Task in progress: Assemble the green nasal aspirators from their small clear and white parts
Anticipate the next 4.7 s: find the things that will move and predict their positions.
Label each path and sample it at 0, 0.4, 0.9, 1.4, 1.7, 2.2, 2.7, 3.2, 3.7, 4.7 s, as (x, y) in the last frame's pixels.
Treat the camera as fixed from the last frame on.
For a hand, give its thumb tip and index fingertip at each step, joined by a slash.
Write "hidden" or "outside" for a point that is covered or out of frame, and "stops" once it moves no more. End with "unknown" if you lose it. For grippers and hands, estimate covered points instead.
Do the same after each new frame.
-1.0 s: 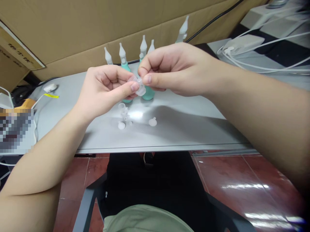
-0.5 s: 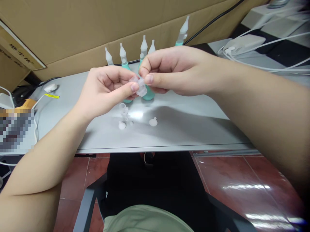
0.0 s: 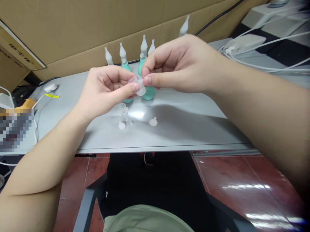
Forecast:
clear plastic connector cup: (139, 87) (139, 87) (139, 88) (135, 87) (135, 85) (135, 85) (144, 103) (147, 108) (149, 107) (150, 111)
tiny clear valve piece: hidden hidden (144, 84) (140, 84) (141, 83) (145, 80) (157, 110) (157, 110) hidden hidden
left hand: (150, 90)/(137, 85) (143, 89)/(137, 85) (146, 102)/(139, 86) (150, 101)/(137, 88) (142, 91)/(137, 87) (145, 96)/(135, 86) (150, 115)/(143, 105) (143, 109)/(150, 109) (142, 108)/(147, 107) (147, 92)/(153, 89)
right hand: (136, 83)/(143, 84) (139, 83)/(146, 84) (139, 93)/(150, 87) (136, 88)/(141, 87) (138, 84)/(142, 87) (140, 85)/(149, 83) (161, 107)/(157, 111) (156, 108)/(152, 109) (161, 107)/(159, 112) (155, 110)/(157, 113)

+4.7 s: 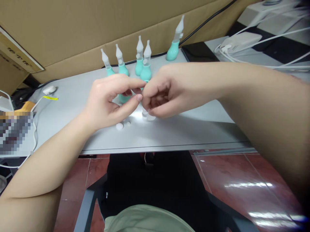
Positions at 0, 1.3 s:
white round cap with tab: (151, 117) (132, 81)
left hand: (141, 93)/(147, 90) (138, 84)/(140, 82)
right hand: (150, 111)/(152, 113) (128, 84)/(139, 83)

